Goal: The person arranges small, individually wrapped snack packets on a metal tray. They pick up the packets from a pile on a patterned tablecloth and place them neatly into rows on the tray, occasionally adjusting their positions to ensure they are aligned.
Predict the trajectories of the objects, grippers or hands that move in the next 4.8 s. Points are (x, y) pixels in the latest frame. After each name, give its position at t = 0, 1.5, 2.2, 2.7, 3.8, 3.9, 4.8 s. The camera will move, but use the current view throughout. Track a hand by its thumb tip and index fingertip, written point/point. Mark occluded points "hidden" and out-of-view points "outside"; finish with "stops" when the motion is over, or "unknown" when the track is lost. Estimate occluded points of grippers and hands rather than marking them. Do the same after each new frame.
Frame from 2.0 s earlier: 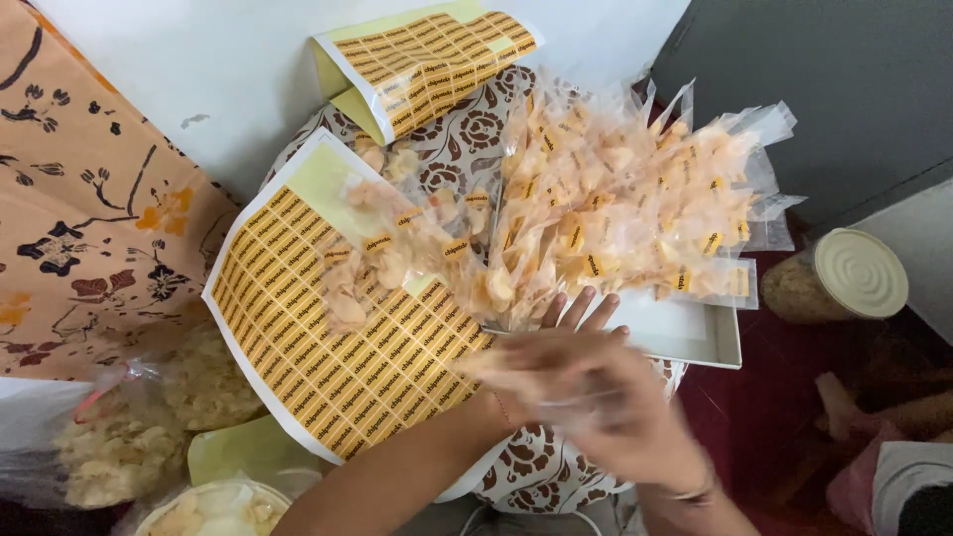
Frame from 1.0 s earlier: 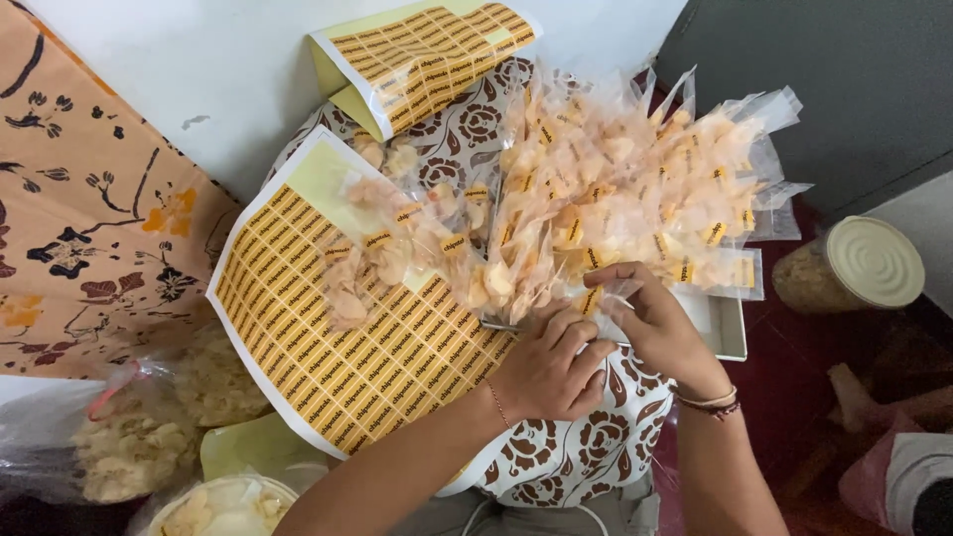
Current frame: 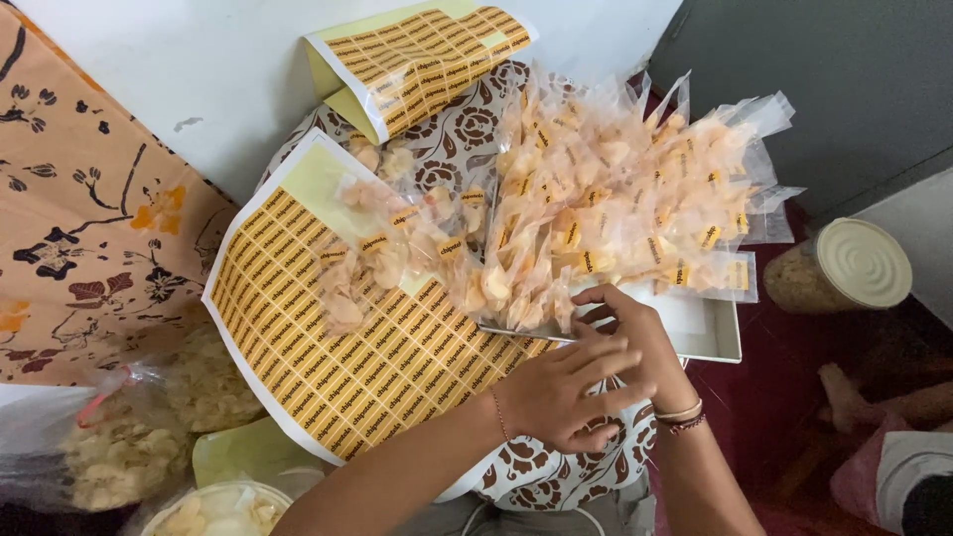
small bunch of clear snack packets: (381, 158) (381, 158) (367, 158) (409, 176) (479, 76) (551, 90) (618, 284)
left hand: (616, 418)/(649, 384) (616, 397)/(636, 343) (609, 403)/(631, 353) (621, 392)/(639, 340) (619, 389)/(636, 333) (624, 389)/(638, 331) (630, 388)/(627, 315)
right hand: (576, 333)/(580, 305) (659, 263)/(648, 262) (389, 164)/(362, 152) (420, 180)/(400, 165) (527, 81)/(519, 61) (585, 126)/(588, 108) (641, 300)/(648, 297)

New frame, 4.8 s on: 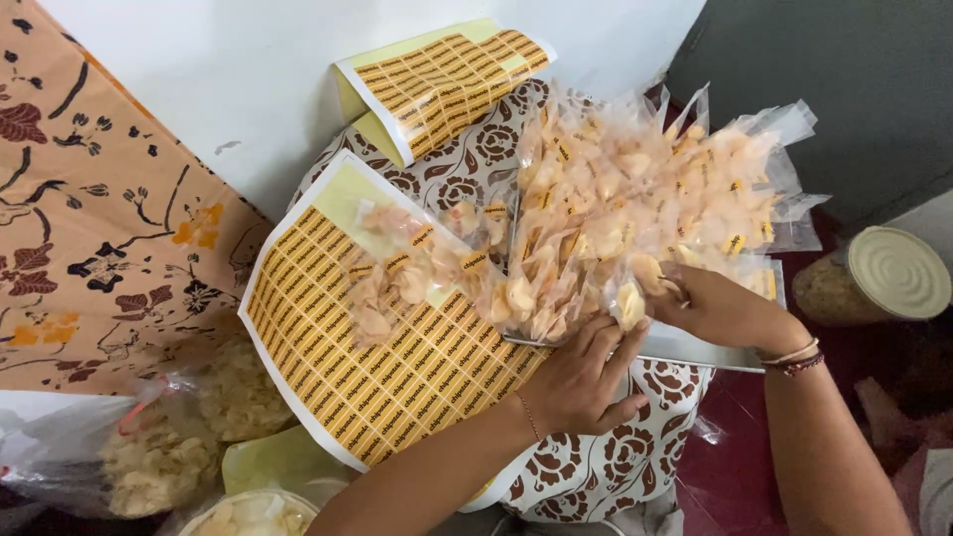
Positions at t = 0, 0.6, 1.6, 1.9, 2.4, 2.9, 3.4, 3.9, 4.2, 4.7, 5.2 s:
small bunch of clear snack packets: (633, 290) (613, 291) (629, 292) (627, 300) (597, 296) (595, 295) (592, 285) (596, 278) stops
left hand: (645, 394)/(642, 321) (645, 394)/(643, 323) (624, 265)/(652, 226) (614, 278)/(618, 249) (595, 262)/(598, 245) (588, 251)/(592, 236) (585, 253)/(590, 245) (586, 249)/(605, 214) (578, 238)/(587, 228) (572, 243)/(581, 241) (579, 272)/(583, 277)
right hand: (657, 307)/(664, 303) (634, 354)/(633, 299) (615, 322)/(643, 319) (612, 325)/(640, 325) (578, 330)/(620, 293) (603, 322)/(614, 273) (600, 303)/(609, 262) (600, 302)/(617, 275) (596, 318)/(609, 274) (597, 310)/(608, 277) (599, 319)/(605, 277)

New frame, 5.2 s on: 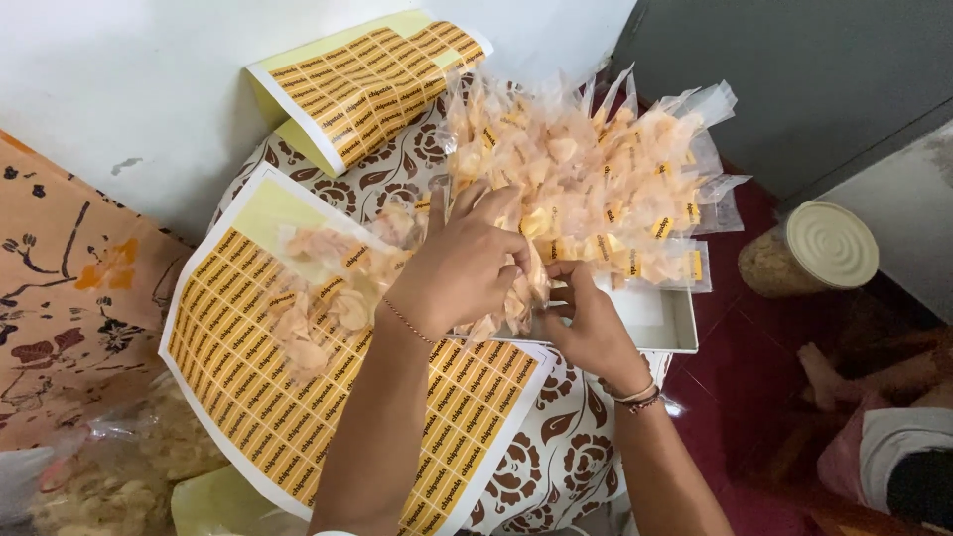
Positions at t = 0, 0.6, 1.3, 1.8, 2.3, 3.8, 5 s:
small bunch of clear snack packets: (530, 275) (523, 282) (528, 277) (562, 263) (629, 267) hidden hidden
left hand: (515, 273)/(520, 278) (523, 257)/(526, 246) (517, 272)/(520, 252) (538, 288)/(540, 194) (527, 275)/(528, 193) (501, 296)/(503, 216) (618, 335)/(608, 277)
right hand: (543, 319)/(547, 275) (538, 297)/(543, 273) (537, 311)/(545, 253) (610, 286)/(595, 266) (660, 276)/(674, 265) (545, 312)/(557, 272) (558, 353)/(549, 303)

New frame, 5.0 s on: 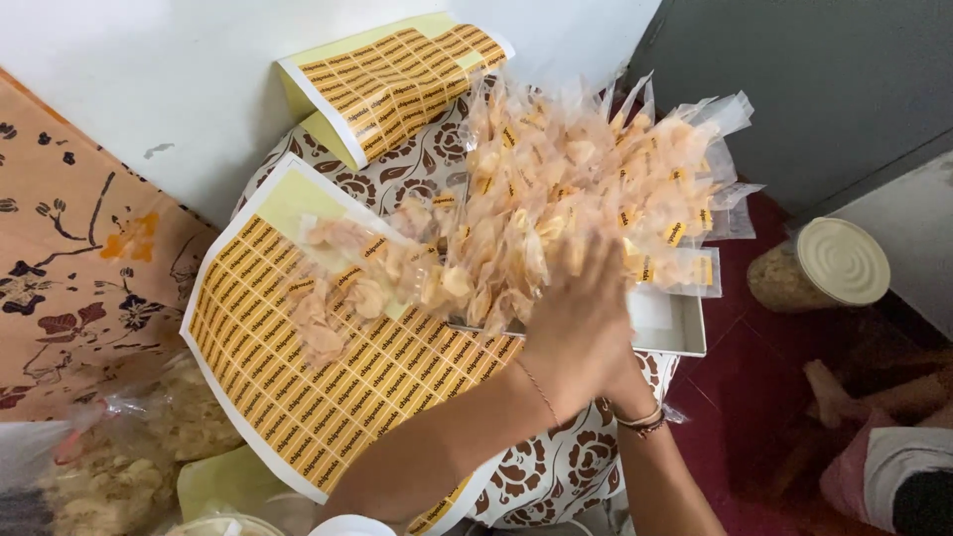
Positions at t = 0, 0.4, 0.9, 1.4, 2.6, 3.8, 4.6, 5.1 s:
left hand: (624, 334)/(616, 277) (690, 317)/(630, 242) (632, 268)/(613, 255) (626, 271)/(607, 255) (638, 303)/(608, 230) (695, 241)/(662, 197) (672, 237)/(655, 195) (671, 233)/(655, 193)
right hand: (563, 353)/(556, 303) (584, 312)/(578, 290) (622, 275)/(598, 287) (673, 300)/(679, 295) (618, 272)/(605, 241) (606, 261)/(610, 232) (678, 220)/(686, 225) (652, 170)/(707, 153)

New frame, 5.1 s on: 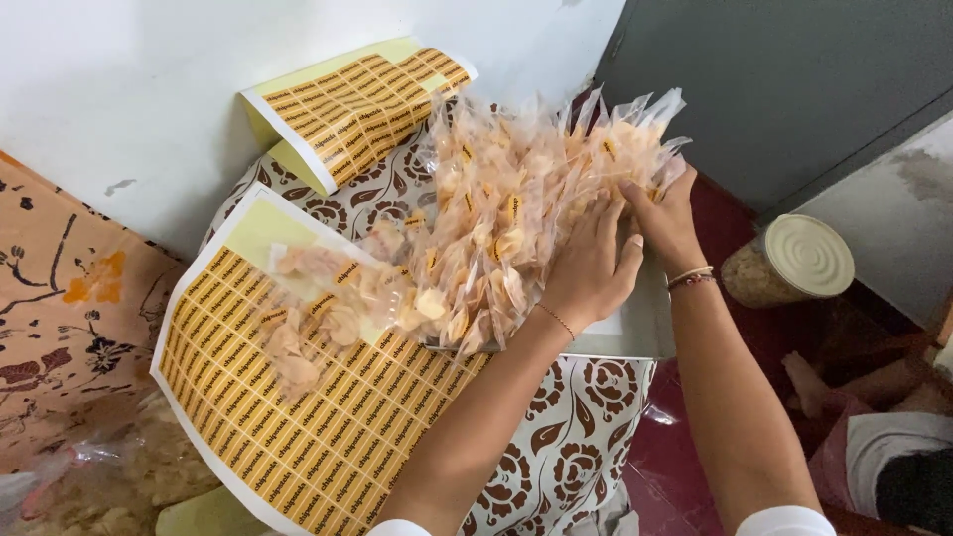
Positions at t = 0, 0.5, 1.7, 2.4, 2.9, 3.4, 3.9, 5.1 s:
left hand: (635, 242)/(619, 202) (648, 242)/(615, 195) (669, 267)/(638, 201) (670, 261)/(641, 199) (671, 261)/(639, 199) (672, 264)/(639, 199) (671, 263)/(639, 198) (672, 283)/(656, 215)
right hand: (616, 179)/(667, 160) (600, 174)/(629, 148) (646, 163)/(635, 148) (623, 158)/(682, 110) (642, 142)/(629, 136) (638, 103)/(620, 133) (640, 110)/(627, 110) (498, 383)/(478, 345)

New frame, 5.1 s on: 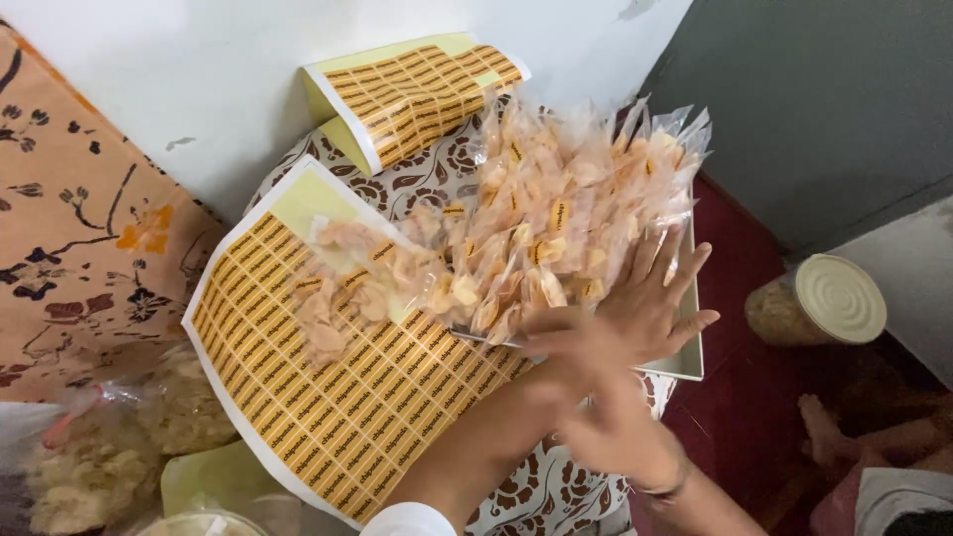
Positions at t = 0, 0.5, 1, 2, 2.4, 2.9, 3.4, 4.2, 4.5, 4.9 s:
pair of clear snack packets: (411, 274) (414, 268) (427, 266) (443, 213) (756, 240) (690, 266) (675, 243) (673, 253) (674, 250) (672, 237)
left hand: (709, 314)/(702, 245) (712, 311)/(697, 241) (711, 311)/(696, 243) (708, 315)/(693, 247) (672, 308)/(671, 249) (671, 309)/(680, 244) (672, 311)/(668, 275) (669, 334)/(667, 283) (668, 325)/(664, 274) (654, 316)/(663, 263)
right hand: (537, 390)/(522, 350) (330, 297)/(328, 220) (363, 257)/(357, 231) (450, 164)/(422, 92) (828, 208)/(862, 168) (725, 233)/(716, 205) (719, 213)/(718, 203) (703, 264)/(714, 258) (697, 300)/(688, 287) (667, 281)/(691, 266)

